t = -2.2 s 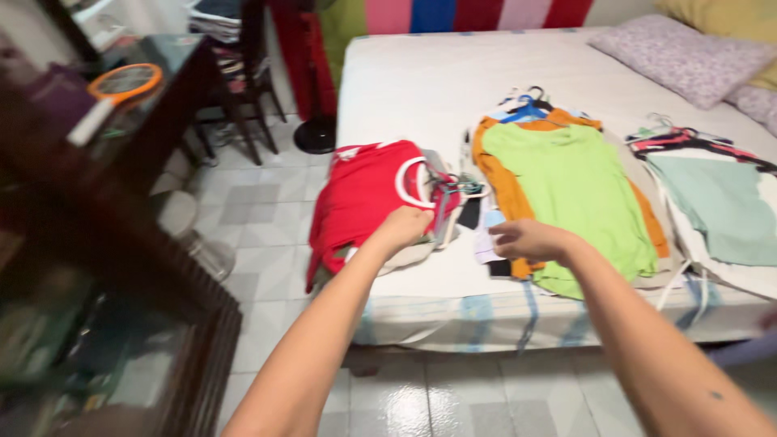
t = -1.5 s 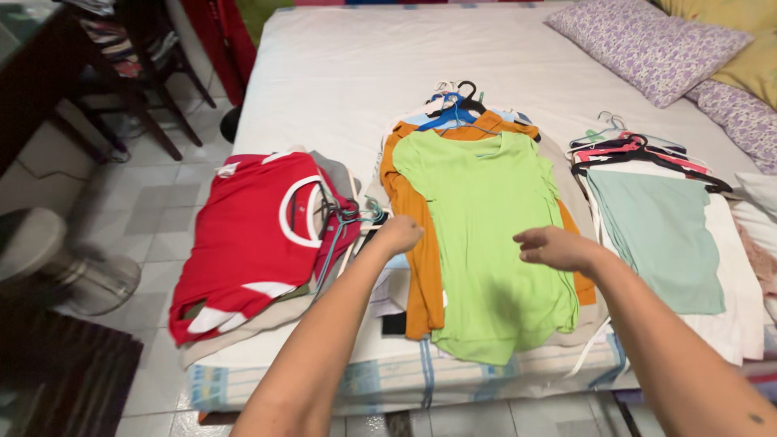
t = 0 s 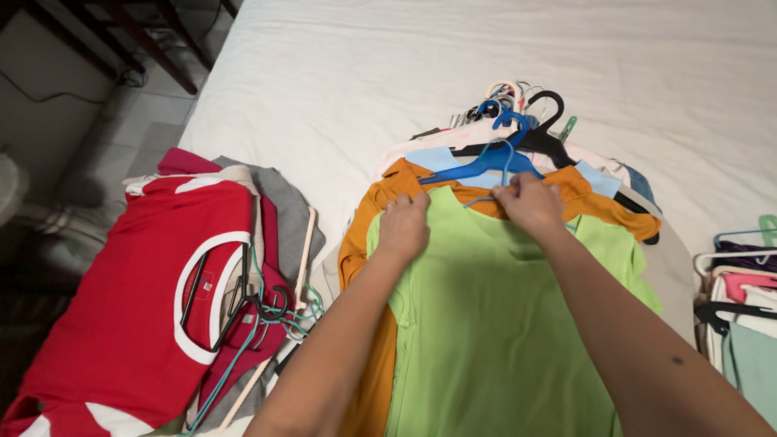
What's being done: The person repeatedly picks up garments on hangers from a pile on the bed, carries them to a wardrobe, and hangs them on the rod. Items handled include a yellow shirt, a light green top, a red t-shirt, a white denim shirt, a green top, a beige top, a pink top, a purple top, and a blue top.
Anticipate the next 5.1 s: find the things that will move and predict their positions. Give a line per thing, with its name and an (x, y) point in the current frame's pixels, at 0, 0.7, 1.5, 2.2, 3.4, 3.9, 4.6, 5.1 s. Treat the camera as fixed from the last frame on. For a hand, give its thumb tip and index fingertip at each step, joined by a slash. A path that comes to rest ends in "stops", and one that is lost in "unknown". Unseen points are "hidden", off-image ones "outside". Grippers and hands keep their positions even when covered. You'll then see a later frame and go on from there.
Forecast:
bunch of light green and orange tops on hangers: (498, 310) (510, 301) (510, 306) (521, 308) (520, 302) (515, 332) outside hidden
left hand: (421, 228)/(423, 206) (435, 186)/(436, 167) (407, 184)/(401, 176) (442, 184)/(450, 180) (480, 199)/(467, 192) (465, 236)/(456, 224) (521, 146)/(483, 125) unknown
right hand: (499, 192)/(517, 187) (538, 164)/(538, 184) (541, 171)/(535, 169) (564, 169)/(555, 173) (574, 151)/(577, 141) (543, 214)/(547, 196) (482, 179)/(473, 174) unknown

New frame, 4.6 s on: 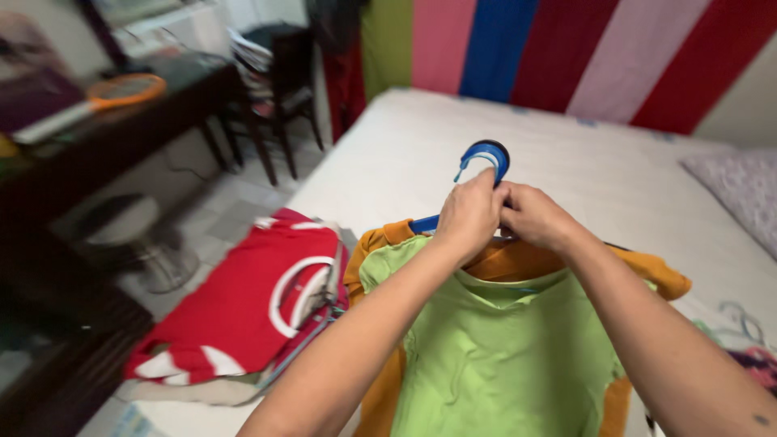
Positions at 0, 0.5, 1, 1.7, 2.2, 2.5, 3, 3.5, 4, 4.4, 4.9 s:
bunch of light green and orange tops on hangers: (504, 346) (279, 398) outside outside hidden hidden hidden hidden hidden hidden hidden
left hand: (503, 188)/(491, 185) outside unknown
right hand: (489, 208)/(486, 209) (162, 113)/(170, 125) outside unknown

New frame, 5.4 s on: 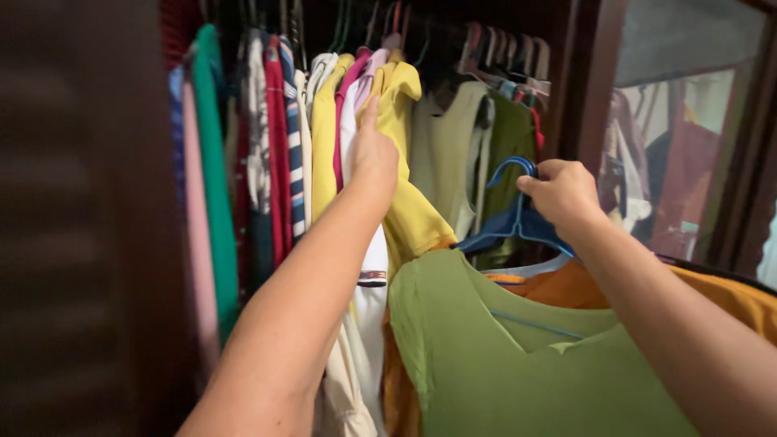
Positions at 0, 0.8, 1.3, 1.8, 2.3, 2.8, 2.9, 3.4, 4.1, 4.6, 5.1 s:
bunch of light green and orange tops on hangers: (540, 364) (506, 318) (513, 318) (521, 294) (513, 237) (487, 177) (482, 174) (467, 179) (483, 199) (483, 192) (473, 181)
yellow polo shirt: (407, 182) (431, 190) (436, 222) (431, 226) (437, 215) (404, 197) (403, 200) (418, 197) (427, 214) (440, 241) (426, 231)
bunch of yellow, magenta, white and lilac shirts: (344, 152) (374, 146) (378, 154) (365, 151) (358, 139) (342, 135) (341, 129) (364, 120) stops
left hand: (378, 169)/(369, 158) (450, 160)/(449, 161) (484, 147)/(479, 151) (483, 122)/(472, 130) (425, 108)/(400, 78) (388, 126)/(387, 117) (385, 119)/(378, 109) (409, 120)/(400, 109) (431, 120)/(428, 110) (480, 203)/(474, 183) (473, 305)/(460, 292)
right hand: (521, 182)/(528, 183) (492, 137)/(505, 137) (482, 124)/(487, 126) (497, 184)/(517, 173) (504, 110)/(512, 98) (471, 63)/(483, 51) (470, 59)/(476, 48) (450, 68)/(455, 61) (464, 83)/(460, 74) (492, 155)/(487, 136) (508, 254)/(496, 240)

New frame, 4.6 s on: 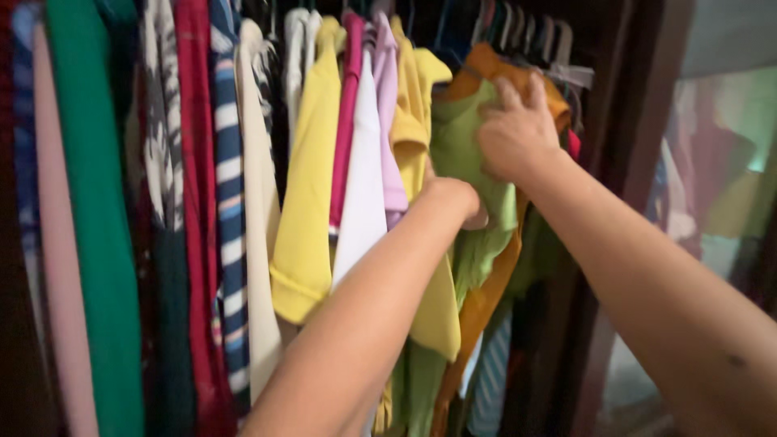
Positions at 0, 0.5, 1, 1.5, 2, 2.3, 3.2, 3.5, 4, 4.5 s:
bunch of light green and orange tops on hangers: (486, 206) (474, 193) (474, 193) hidden hidden hidden hidden hidden hidden hidden
yellow polo shirt: (431, 267) (413, 255) (413, 255) hidden hidden hidden hidden hidden hidden hidden
left hand: (480, 218)/(474, 192) (469, 342)/(453, 322) outside unknown
right hand: (497, 160)/(491, 137) (515, 287)/(500, 268) outside unknown

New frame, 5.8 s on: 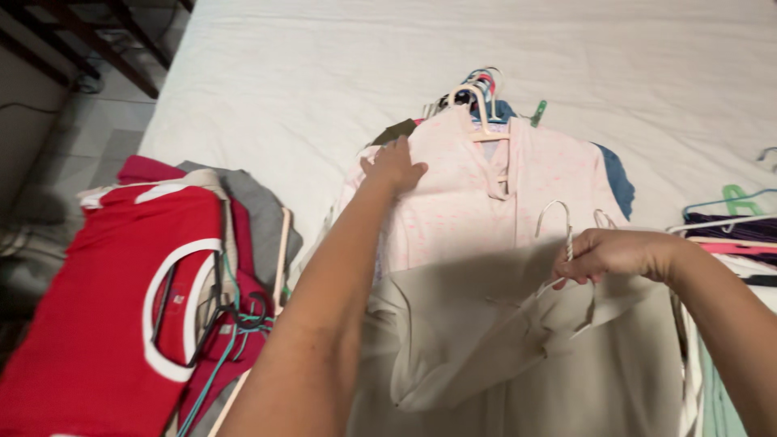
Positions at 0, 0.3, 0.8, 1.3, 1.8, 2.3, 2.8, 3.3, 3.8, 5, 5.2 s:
beige top on white wire hanger: (522, 352) (523, 350) (509, 351) (506, 359) (484, 330) outside hidden hidden hidden hidden hidden
left hand: (425, 168)/(401, 136) (418, 169)/(416, 152) (443, 191)/(441, 176) (494, 237)/(488, 212) (423, 163)/(403, 158) unknown
right hand: (559, 272)/(563, 284) (564, 278)/(570, 292) (564, 250)/(559, 259) (586, 233)/(574, 238) (691, 189)/(682, 143) unknown

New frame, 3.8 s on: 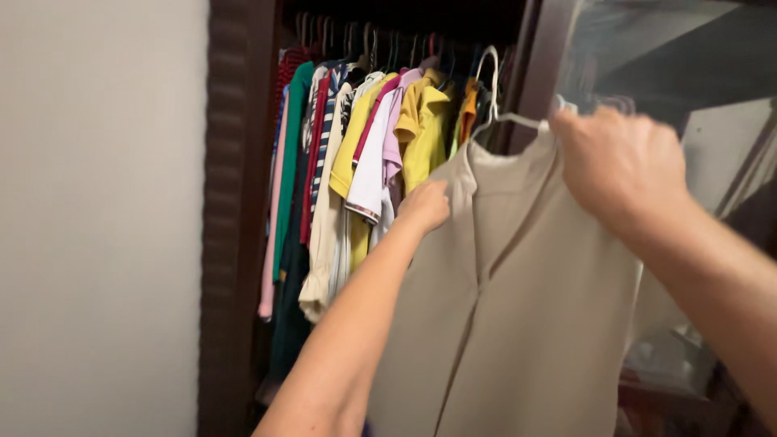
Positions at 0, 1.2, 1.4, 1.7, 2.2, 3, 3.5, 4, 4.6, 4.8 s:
beige top on white wire hanger: (504, 303) (481, 196) (481, 198) (485, 201) (497, 255) stops
yellow polo shirt: (425, 140) (422, 170) (417, 183) (423, 193) (443, 191) (469, 194) (464, 192) (464, 187) (472, 194) (464, 192)
left hand: (445, 199)/(446, 187) (428, 145)/(417, 109) (426, 144)/(417, 111) (442, 132)/(433, 107) (441, 110)/(446, 110) (490, 133)/(486, 122) (484, 114)/(478, 106) (460, 133)/(455, 127) (449, 210)/(446, 205) (446, 230)/(443, 224)
right hand: (584, 138)/(564, 126) (500, 78)/(500, 71) (500, 91)/(500, 86) (499, 105)/(502, 102) (456, 99)/(464, 95) (495, 98)/(496, 96) (477, 88)/(480, 84) (476, 130)/(486, 113) (480, 154)/(483, 113) (472, 168)/(476, 120)

